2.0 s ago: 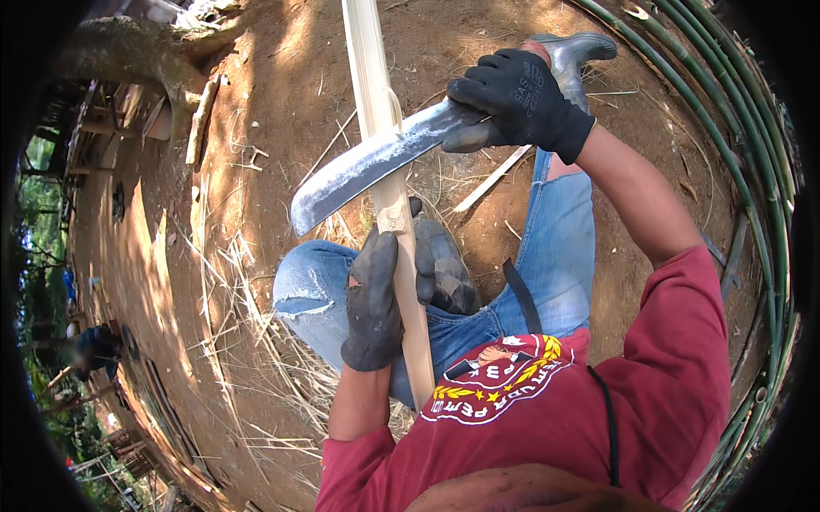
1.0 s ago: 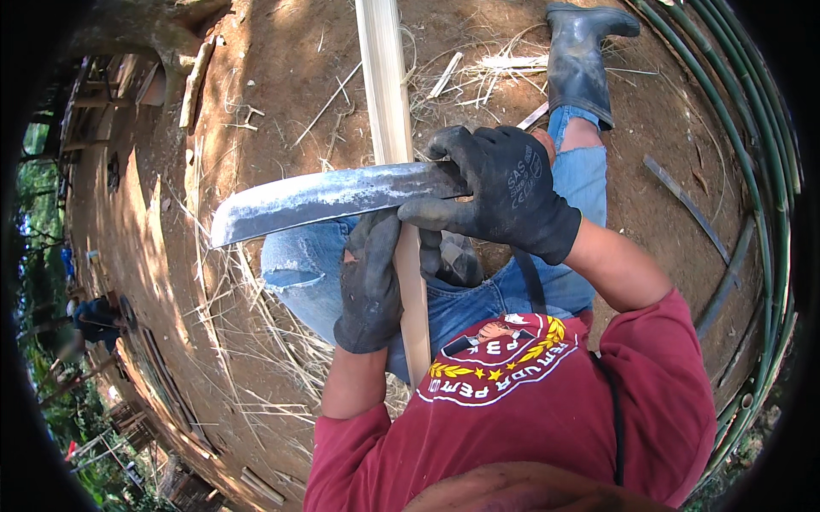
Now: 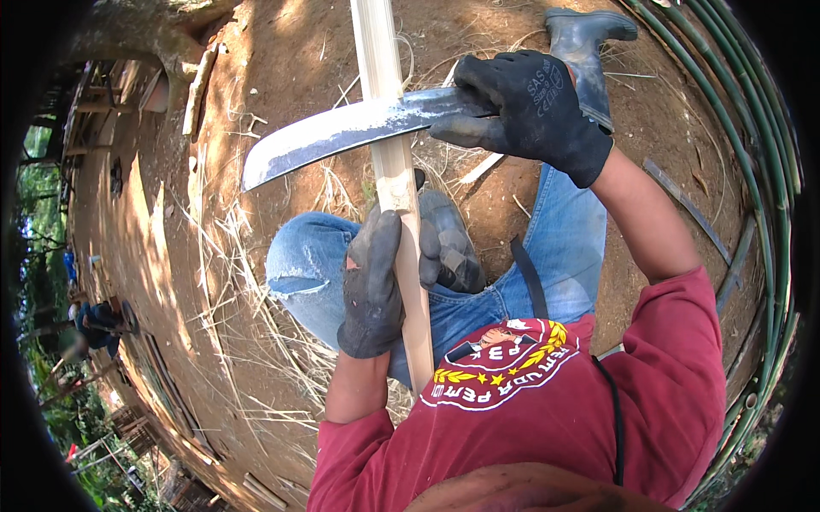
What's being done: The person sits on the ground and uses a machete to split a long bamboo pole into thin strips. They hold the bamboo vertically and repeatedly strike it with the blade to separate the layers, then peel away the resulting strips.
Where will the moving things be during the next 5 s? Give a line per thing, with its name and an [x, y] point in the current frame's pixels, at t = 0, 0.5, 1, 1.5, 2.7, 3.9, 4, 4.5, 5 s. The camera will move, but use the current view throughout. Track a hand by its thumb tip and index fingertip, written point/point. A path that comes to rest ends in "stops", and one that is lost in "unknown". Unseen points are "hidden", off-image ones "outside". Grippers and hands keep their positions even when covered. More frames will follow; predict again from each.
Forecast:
machete with wooden handle: [397, 115] [632, 9] [388, 167] [380, 218] [389, 60] [390, 150] [392, 155] outside outside
split bamboo strip: [397, 198] [400, 192] [400, 204] [401, 184] [392, 167] [400, 188] [401, 193] [402, 160] [418, 156]
left hand: [386, 221]/[421, 214] [382, 212]/[422, 188] [394, 225]/[420, 198] [417, 248]/[418, 221] [384, 213]/[414, 186] [386, 221]/[427, 218] [388, 222]/[428, 219] [393, 220]/[427, 193] [399, 222]/[436, 201]
right hand: [443, 134]/[469, 88] outside [455, 194]/[481, 138] [423, 244]/[443, 176] [436, 78]/[460, 42] [426, 177]/[467, 128] [427, 177]/[465, 129] [439, 12]/outside outside

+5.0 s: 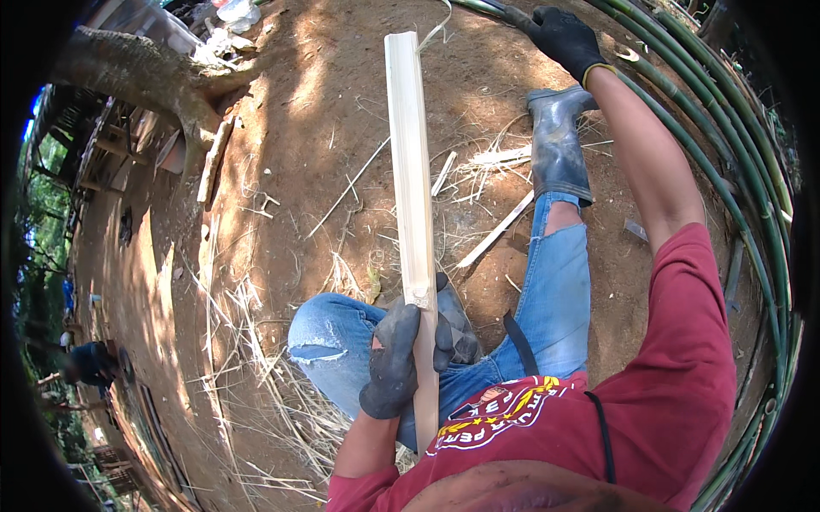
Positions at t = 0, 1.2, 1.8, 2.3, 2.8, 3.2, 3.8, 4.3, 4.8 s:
machete with wooden handle: [493, 9] [410, 53] [410, 63] [507, 12] [465, 94] [505, 54] [402, 297] [415, 202] [489, 7]
split bamboo strip: [416, 250] [408, 254] [411, 248] [401, 246] [416, 253] [382, 268] [400, 261] [400, 259] [407, 253]
left hand: [403, 303]/[432, 285] [400, 299]/[428, 280] [403, 301]/[435, 284] [402, 307]/[431, 310] [419, 299]/[439, 303] [369, 303]/[428, 304] [407, 306]/[426, 302] [405, 306]/[428, 304] [411, 309]/[432, 307]
right hand: [509, 17]/[532, 21] [456, 95]/[463, 42] [442, 80]/[439, 25] [494, 27]/[483, 42] [413, 14]/[413, 10] outside/[452, 0] [444, 306]/[434, 244] [452, 228]/[476, 186] [502, 25]/[520, 16]

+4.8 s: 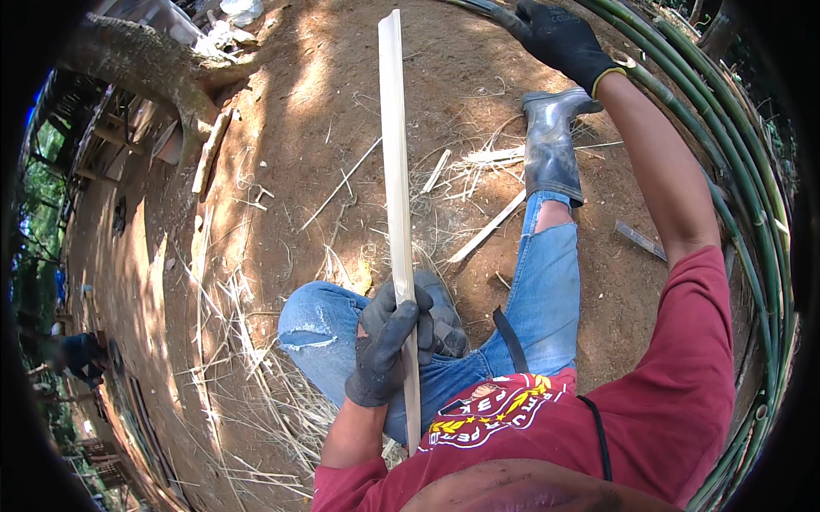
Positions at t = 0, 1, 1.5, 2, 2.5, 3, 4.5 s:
machete with wooden handle: [487, 9] [396, 246] outside [524, 136] [501, 164] [374, 123] [373, 241]
split bamboo strip: [400, 243] [389, 272] [389, 248] [399, 266] [396, 264] [388, 261] [387, 275]
left hand: [403, 299]/[423, 298] [393, 299]/[416, 293] [399, 299]/[418, 296] [410, 292]/[418, 279] [406, 294]/[416, 274] [386, 291]/[410, 269] [382, 290]/[413, 281]
right hand: [499, 26]/[517, 18] [426, 268]/[443, 216] outside [452, 28]/[459, 63] [386, 102]/[437, 134] [388, 153]/[424, 172] [410, 248]/[439, 257]

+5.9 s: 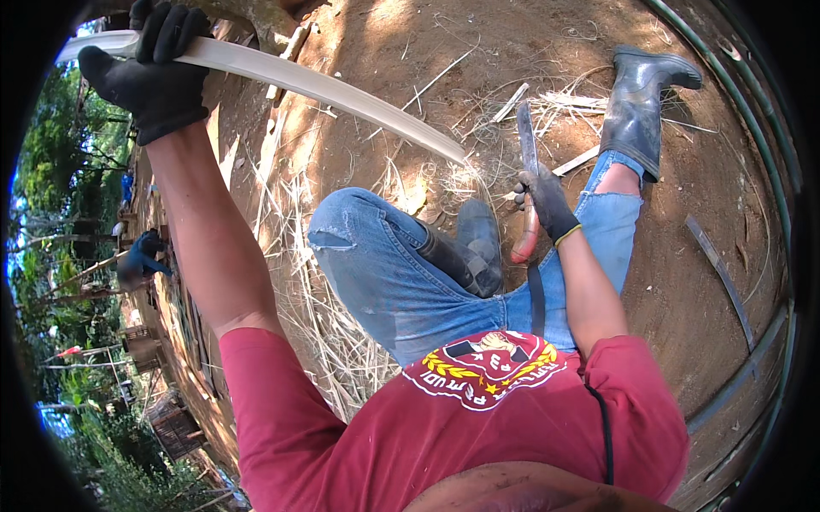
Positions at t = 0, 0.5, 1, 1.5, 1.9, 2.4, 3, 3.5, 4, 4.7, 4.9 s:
machete with wooden handle: [529, 166] [537, 194] [542, 177] stops
split bamboo strip: [250, 64] [299, 115] [348, 137] [329, 141] [333, 139] [351, 138] [333, 136] [302, 123] [228, 107] [334, 72] [342, 90]
left hand: [92, 41]/outside [103, 122]/[130, 88] [171, 123]/[212, 90] [177, 118]/[219, 87] [160, 134]/[198, 90] [155, 155]/[179, 114] [147, 146]/[183, 103] [155, 126]/[222, 78] [164, 137]/[249, 54] [263, 32]/[298, 13] [255, 44]/[289, 16]
right hand: [521, 174]/[522, 170] [528, 150]/[537, 144] [519, 156]/[514, 151] [506, 145]/[515, 144] [578, 131]/[555, 125] [546, 154]/[517, 143] [494, 170]/[495, 163] [469, 139]/[487, 100] [432, 194]/[448, 169] [469, 174]/[453, 200] [479, 155]/[431, 194]

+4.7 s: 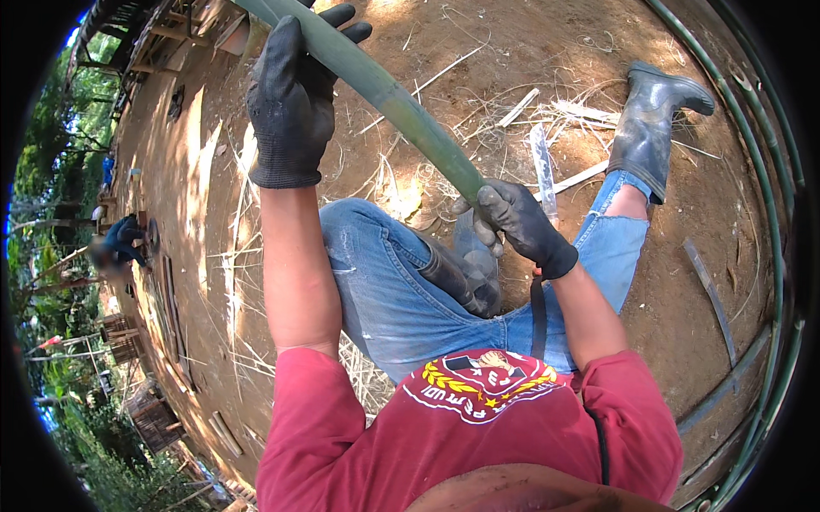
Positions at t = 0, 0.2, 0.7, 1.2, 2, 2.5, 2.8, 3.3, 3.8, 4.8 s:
machete with wooden handle: [547, 189] [547, 189] [547, 189] [547, 189] [547, 189] [547, 189] [547, 189] [547, 187] [560, 167] [408, 203]
split bamboo strip: [346, 61] [356, 83] [360, 115] [342, 112] [312, 81] [437, 232] [446, 278] [444, 273] [407, 283] [424, 294]
left hand: [267, 6]/outside [257, 20]/outside [239, 34]/[269, 5] [225, 42]/[253, 9] [219, 77]/[232, 55] [274, 423]/[316, 388] [470, 198]/[474, 170] [455, 182]/[484, 177] [420, 175]/[460, 177] [434, 201]/[461, 205]
right hand: [484, 188]/[462, 212] [501, 171]/[441, 206] [512, 168]/[444, 201] [490, 196]/[463, 177] [481, 160]/[476, 102] [556, 94]/[518, 91] [478, 153]/[458, 167] [545, 217]/[558, 198] [559, 182]/[549, 185] [474, 193]/[476, 169]

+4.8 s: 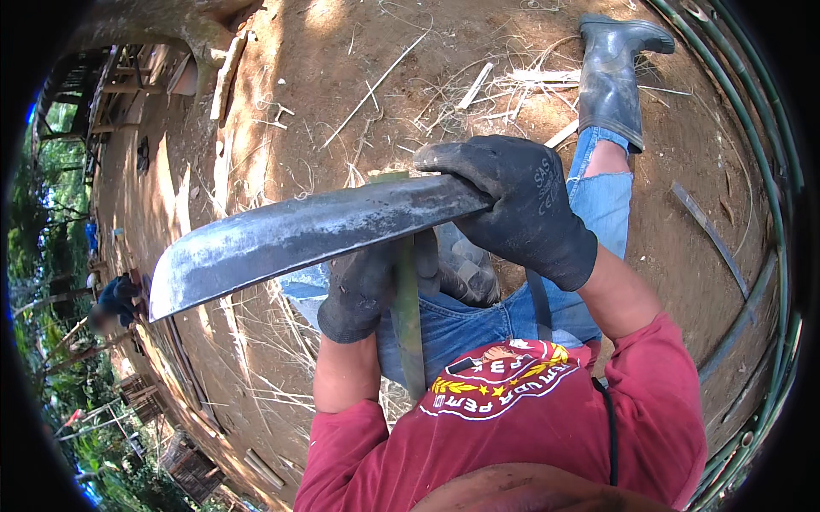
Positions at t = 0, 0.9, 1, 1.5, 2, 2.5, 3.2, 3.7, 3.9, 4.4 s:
machete with wooden handle: [365, 218] [359, 256] [451, 84] [397, 245] [388, 226] [382, 226] [389, 126] [372, 235] [373, 228] [383, 220]
split bamboo strip: [406, 307] [423, 316] [489, 279] [437, 309] [434, 315] [436, 317] [426, 297] [423, 317] stops
left hand: [395, 208]/[427, 205] [417, 215]/[450, 221] [468, 254]/[481, 251] [428, 219]/[452, 214] [444, 230]/[457, 215] [438, 221]/[457, 211] [404, 216]/[435, 214] [391, 235]/[434, 220] [403, 227]/[437, 213] [430, 230]/[443, 216]
right hand: [438, 188]/[434, 162] [441, 197]/[439, 171] [486, 120]/[494, 114] [476, 217]/[476, 186] [468, 209]/[472, 185] [462, 203]/[463, 177] [473, 173]/[477, 162] [465, 225]/[455, 185] [456, 223]/[461, 188] [458, 180]/[461, 157]

